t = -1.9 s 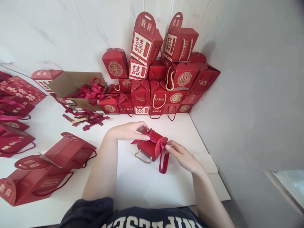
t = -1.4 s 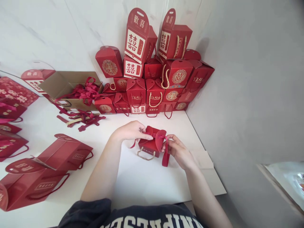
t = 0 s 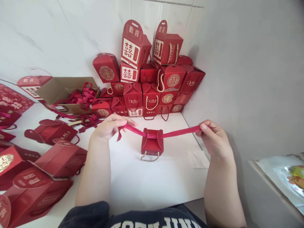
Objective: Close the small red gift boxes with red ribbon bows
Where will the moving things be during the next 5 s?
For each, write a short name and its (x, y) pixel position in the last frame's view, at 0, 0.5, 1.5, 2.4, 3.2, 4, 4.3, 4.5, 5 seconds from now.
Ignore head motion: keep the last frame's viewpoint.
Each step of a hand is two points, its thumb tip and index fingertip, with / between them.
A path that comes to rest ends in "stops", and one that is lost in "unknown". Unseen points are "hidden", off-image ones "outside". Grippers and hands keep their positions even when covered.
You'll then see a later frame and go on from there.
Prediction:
small red gift box with gold rope handle and ribbon slots: (152, 142) (152, 142) (152, 142) (161, 149) (160, 178) (156, 188) (156, 189) (154, 188) (153, 187)
red satin ribbon: (153, 135) (156, 134) (161, 117) (170, 116) (159, 140) (160, 170) (160, 171) (158, 170) (157, 167)
small red box with gold emblem and gold handle: hidden hidden hidden hidden (110, 127) (163, 123) (179, 114) stops
red double-happiness box with red cord: hidden hidden hidden hidden (83, 131) (83, 131) (83, 131) (79, 133) (130, 128)
left hand: (128, 123)/(127, 130) (152, 100)/(147, 87) (164, 118)/(159, 108) (160, 145)/(166, 137) (163, 176)/(167, 178) (158, 187)/(158, 189) (158, 187)/(158, 189) (155, 188)/(158, 189) (155, 184)/(156, 186)
right hand: (201, 124)/(202, 129) (189, 104)/(189, 109) (167, 108)/(168, 119) (179, 90)/(179, 104) (155, 106)/(153, 109) (170, 127)/(162, 119) (149, 115)/(146, 111) (70, 132)/(71, 119) (128, 131)/(119, 126)

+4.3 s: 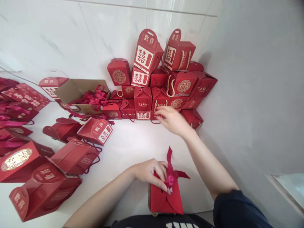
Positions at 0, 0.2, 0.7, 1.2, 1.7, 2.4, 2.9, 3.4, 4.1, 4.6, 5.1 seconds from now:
small red gift box with gold rope handle and ribbon slots: (166, 195) (164, 193) (163, 192) (163, 192) (171, 189) (170, 181) stops
red satin ribbon: (171, 177) (170, 177) (169, 173) (170, 175) (177, 172) (174, 183) stops
red double-happiness box with red cord: (96, 131) (93, 132) (139, 130) (164, 118) (177, 123) stops
red arch-flap box with red cord: (75, 157) (75, 157) (75, 157) (75, 157) (75, 157) (95, 146) (161, 125) stops
red arch-flap box with red cord: (46, 191) (46, 191) (46, 191) (46, 191) (46, 191) (85, 177) (145, 128) (143, 122) stops
red box with round gold emblem: (23, 161) (23, 161) (23, 161) (23, 161) (23, 161) (23, 161) (23, 161) (78, 140) (103, 155) (110, 159) (118, 146)
red box with round gold emblem: (63, 130) (63, 130) (63, 130) (63, 130) (63, 130) (63, 130) (63, 130) (63, 130) (96, 130) (156, 102) (195, 107)
left hand: (168, 193)/(168, 194) (165, 194)/(167, 195) (166, 190)/(165, 191) (166, 191)/(165, 193) (176, 191)/(174, 189) (88, 185)/(84, 160) (145, 139)/(151, 126) (91, 135)/(72, 132) (104, 165)/(109, 143) (113, 169)/(108, 145) (121, 154)/(116, 130)
right hand: (159, 118)/(156, 114) (85, 130)/(86, 118) (136, 133)/(129, 127) (157, 127)/(152, 125) (150, 135)/(145, 129) (105, 166)/(97, 154) (161, 131)/(158, 128) (102, 124)/(106, 118) (101, 137)/(98, 119) (165, 107)/(164, 80) (193, 108)/(207, 101)

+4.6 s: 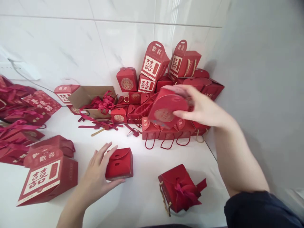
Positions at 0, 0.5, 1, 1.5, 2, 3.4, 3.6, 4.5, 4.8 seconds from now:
red box with round gold emblem: (119, 164) (127, 151) (195, 111) (190, 118) stops
red box with round gold emblem: (167, 109) (202, 113) (215, 116) stops
red double-happiness box with arched flaps: (47, 175) (47, 175) (47, 175) (47, 175) (98, 163) (173, 91) stops
red double-happiness box with arched flaps: hidden hidden (90, 129) (90, 129) (90, 129) (95, 133) (115, 119) (149, 89) (149, 89)
left hand: (121, 175)/(117, 149) (130, 159)/(124, 135) (196, 123)/(190, 99) (175, 125)/(173, 110) (105, 163)/(104, 141) (107, 125)/(90, 121) (123, 121)/(107, 107) unknown
right hand: (175, 114)/(173, 88) (201, 114)/(216, 107) (223, 108)/(226, 98) (197, 114)/(200, 105) (150, 148)/(143, 143) (221, 111)/(238, 95) (217, 111)/(232, 96) (207, 114)/(215, 100) (131, 149)/(124, 136)

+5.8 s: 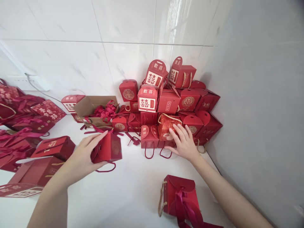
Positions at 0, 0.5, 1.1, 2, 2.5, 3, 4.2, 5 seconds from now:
orange-red floral gift box: (169, 129) (174, 130) (192, 119) (198, 126) (194, 126) (193, 130) (183, 132) hidden
dark red box with gold lettering and red cord: (108, 148) (150, 127) stops
left hand: (109, 159)/(107, 133) (154, 135)/(154, 112) (154, 131)/(151, 117) (180, 132)/(172, 105) (183, 143)/(169, 110) (176, 139)/(169, 107) (148, 125)/(158, 113) unknown
right hand: (168, 143)/(170, 129) (174, 139)/(181, 124) (188, 134)/(206, 106) (180, 134)/(209, 108) (180, 133)/(198, 111) (178, 133)/(198, 111) (196, 144)/(204, 112) (206, 143)/(212, 116)

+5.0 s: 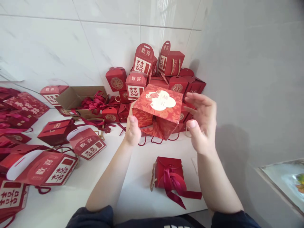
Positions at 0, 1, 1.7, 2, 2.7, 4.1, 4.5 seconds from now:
orange-red floral gift box: hidden (149, 138) (150, 151) (152, 152) (151, 136) (171, 131) (156, 113)
right hand: (183, 122)/(191, 98) (165, 145)/(164, 151) (152, 176)/(151, 173) (149, 174)/(149, 168) (163, 172)/(161, 147) (176, 131)/(183, 110) (154, 110)/(162, 102)

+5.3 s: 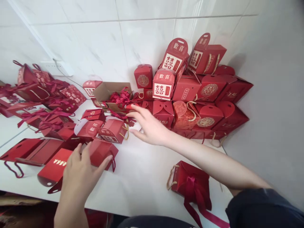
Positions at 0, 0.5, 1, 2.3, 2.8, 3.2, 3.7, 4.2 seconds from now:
red double-happiness box with gold cord: (113, 130) (111, 130) (253, 71) (252, 98) (256, 97) stops
red double-happiness box with white-lined flaps: (88, 130) (88, 130) (88, 130) (97, 134) (117, 131) (146, 117) (188, 98) (188, 98)
red double-happiness box with red cord: (102, 155) (102, 161) (111, 156) (223, 97) stops
left hand: (108, 156)/(91, 141) (104, 167)/(95, 146) (113, 161)/(109, 144) (100, 129)/(84, 119) (119, 136)/(101, 118) unknown
right hand: (131, 130)/(128, 116) (112, 136)/(113, 117) (242, 84)/(293, 50) (216, 109)/(253, 88) (223, 110)/(251, 88) (256, 109)/(297, 86) (248, 115)/(298, 84) unknown

